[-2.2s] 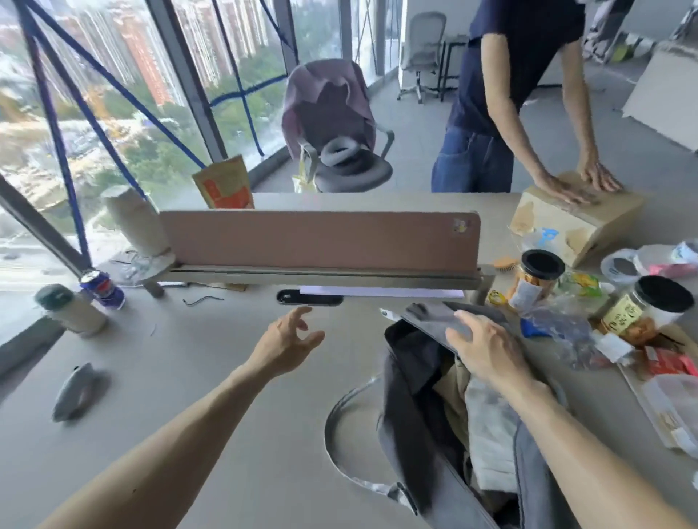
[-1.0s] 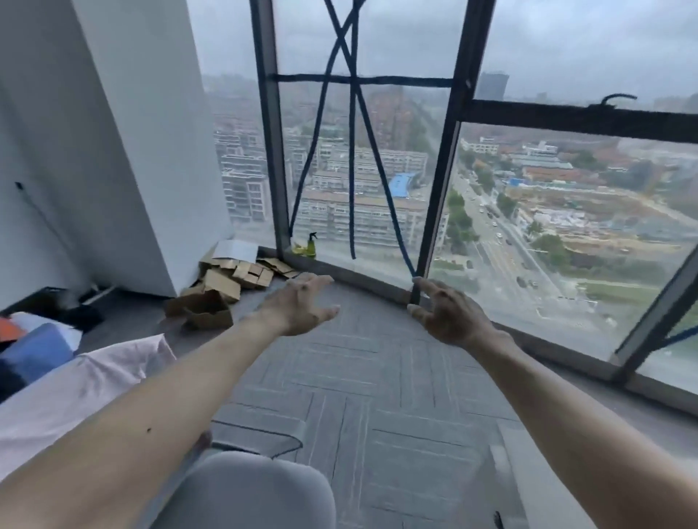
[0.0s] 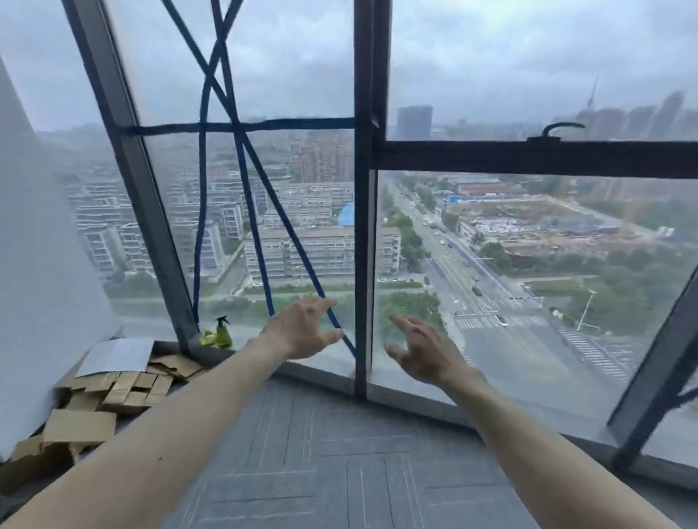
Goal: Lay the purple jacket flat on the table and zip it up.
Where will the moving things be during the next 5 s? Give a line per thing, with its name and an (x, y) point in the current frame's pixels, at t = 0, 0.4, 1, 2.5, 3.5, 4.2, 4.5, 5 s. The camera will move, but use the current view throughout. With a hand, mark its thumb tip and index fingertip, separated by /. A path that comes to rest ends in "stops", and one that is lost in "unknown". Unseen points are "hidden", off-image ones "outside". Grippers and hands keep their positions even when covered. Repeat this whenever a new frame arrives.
left hand: (343, 330)/(336, 297) (531, 234)/(533, 209) outside unknown
right hand: (385, 342)/(390, 309) (569, 261)/(586, 241) outside unknown

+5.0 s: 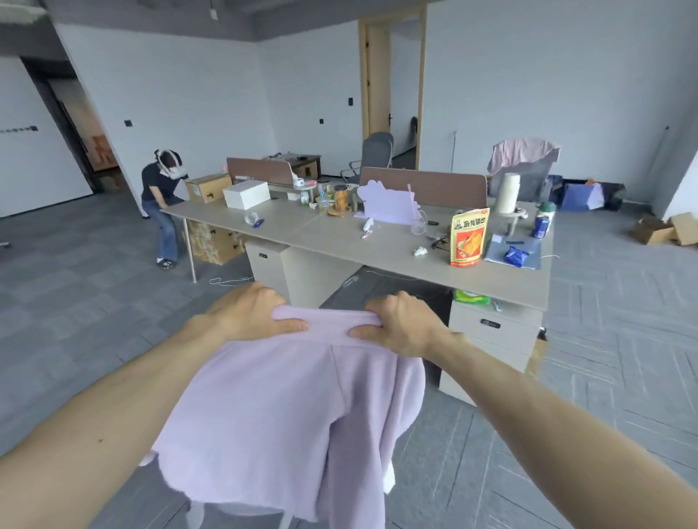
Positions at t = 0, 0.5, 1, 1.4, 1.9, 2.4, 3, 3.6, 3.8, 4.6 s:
purple zip-up jacket: (305, 414) (374, 415) (515, 345) (605, 308) outside outside outside outside (683, 160) (591, 139)
left hand: (306, 329)/(265, 319) (403, 277)/(354, 275) (597, 222)/(559, 208) outside/(680, 181) outside outside outside outside (697, 117)/(693, 121) (593, 109)/(588, 117)
right hand: (352, 329)/(385, 326) (452, 288)/(490, 296) (652, 240)/outside outside outside outside outside outside (696, 116)/(694, 117) (591, 117)/(593, 118)

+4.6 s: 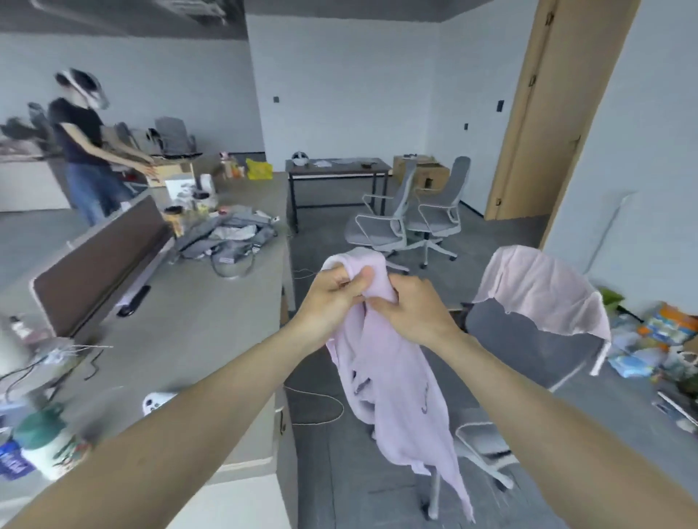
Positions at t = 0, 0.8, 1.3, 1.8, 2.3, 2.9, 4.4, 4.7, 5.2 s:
purple zip-up jacket: (390, 376) (299, 270) (283, 229) (247, 228) (218, 249) (234, 276) (236, 298) (241, 286) (241, 274)
left hand: (373, 269)/(370, 290) (281, 270)/(271, 268) (221, 214)/(219, 208) (163, 187)/(160, 184) (131, 224)/(127, 225) (165, 273)/(159, 271) (254, 341)/(251, 344) (251, 308)/(244, 316) (268, 281)/(256, 281)
right hand: (371, 299)/(386, 305) (308, 189)/(290, 180) (275, 173)/(270, 173) (220, 164)/(214, 164) (184, 202)/(172, 204) (187, 252)/(175, 254) (287, 280)/(283, 275) (283, 277)/(287, 271) (266, 273)/(263, 273)

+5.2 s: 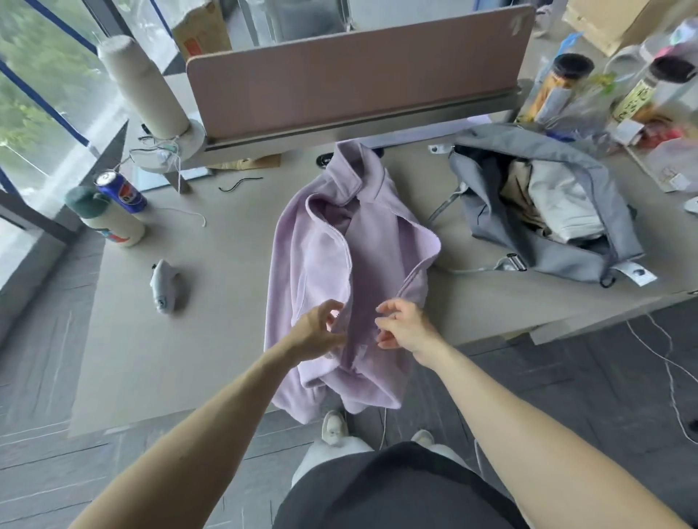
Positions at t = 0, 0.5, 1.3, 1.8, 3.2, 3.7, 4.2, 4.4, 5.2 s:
purple zip-up jacket: (347, 278) (351, 281) (353, 265) (348, 266) (350, 271) stops
left hand: (342, 340)/(346, 312) (352, 358)/(341, 378) (360, 348)/(351, 355) (385, 341)/(370, 353) (382, 343)/(368, 361) (374, 343)/(369, 357) (380, 351)/(369, 365) (378, 351)/(373, 366) (368, 361)/(362, 373)
right hand: (379, 323)/(378, 316) (389, 368)/(391, 387) (380, 354)/(380, 355) (376, 349)/(371, 343) (377, 355)/(375, 355) (378, 353)/(377, 353) (379, 352)/(378, 354) (379, 353)/(379, 355) (372, 362)/(372, 363)

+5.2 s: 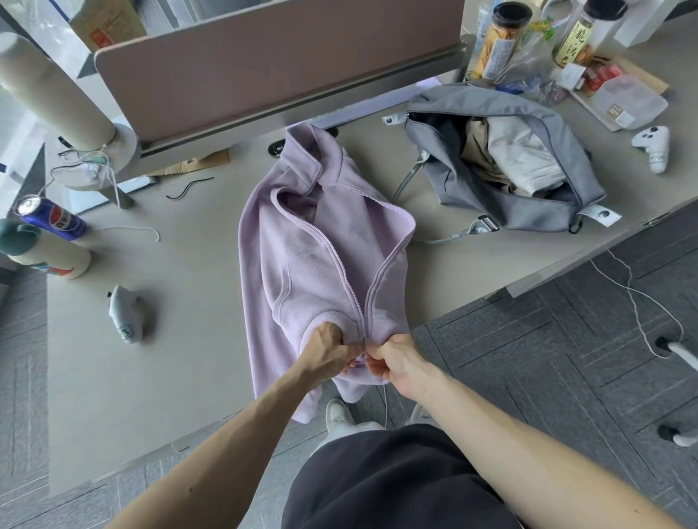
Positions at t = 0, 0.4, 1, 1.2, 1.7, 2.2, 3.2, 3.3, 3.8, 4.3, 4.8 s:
purple zip-up jacket: (324, 264) (323, 264) (314, 269) (312, 271) (317, 266) (331, 261) (316, 259) (315, 260) (326, 238) (325, 229) (323, 222)
left hand: (360, 351)/(356, 365) (358, 350)/(358, 365) (363, 384)/(357, 397) (365, 372)/(356, 386) (362, 358)/(358, 375) (345, 340)/(327, 369) (346, 324)/(335, 333) (347, 327)/(333, 334) (341, 191)/(328, 202) (328, 227)/(327, 229) (328, 228)/(326, 232)
right hand: (363, 351)/(364, 352) (358, 347)/(359, 358) (373, 311)/(373, 311) (367, 302)/(366, 306) (365, 284)/(365, 286) (366, 275)/(369, 279) (346, 199)/(345, 199) (342, 188)/(341, 188) (333, 174)/(334, 173) (324, 145)/(322, 143) (316, 126)/(314, 127)

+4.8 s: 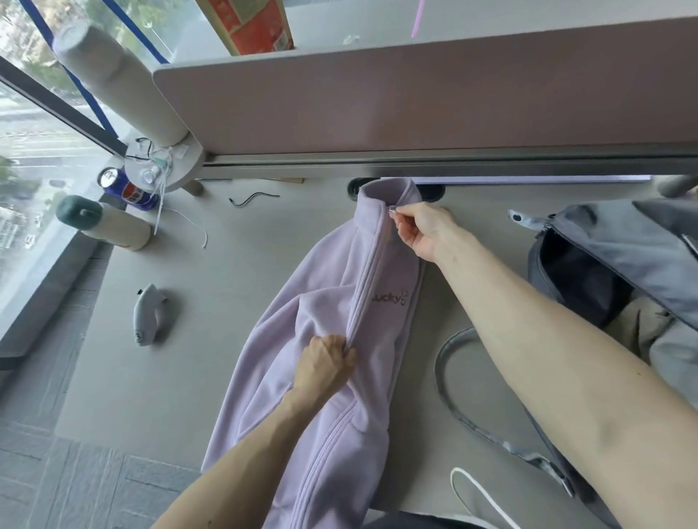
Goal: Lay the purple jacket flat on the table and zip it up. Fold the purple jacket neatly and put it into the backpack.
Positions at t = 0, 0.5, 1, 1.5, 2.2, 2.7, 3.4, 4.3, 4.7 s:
purple zip-up jacket: (333, 354) (329, 362) (308, 372) (292, 407) (336, 439) (357, 429) (331, 484) (291, 477) (304, 437)
left hand: (346, 348)/(334, 363) (330, 333)/(311, 351) (246, 372)/(235, 368) (178, 360)/(182, 360) (294, 422)/(273, 427) (324, 491)/(296, 455) (248, 469)/(240, 460) (333, 390)/(336, 354) (374, 321)/(391, 282)
right hand: (394, 212)/(390, 211) (410, 303)/(405, 304) (377, 414)/(383, 409) (415, 430)/(409, 449) (486, 462)/(501, 493) (457, 516)/(474, 504) (444, 524)/outside (509, 527)/outside outside

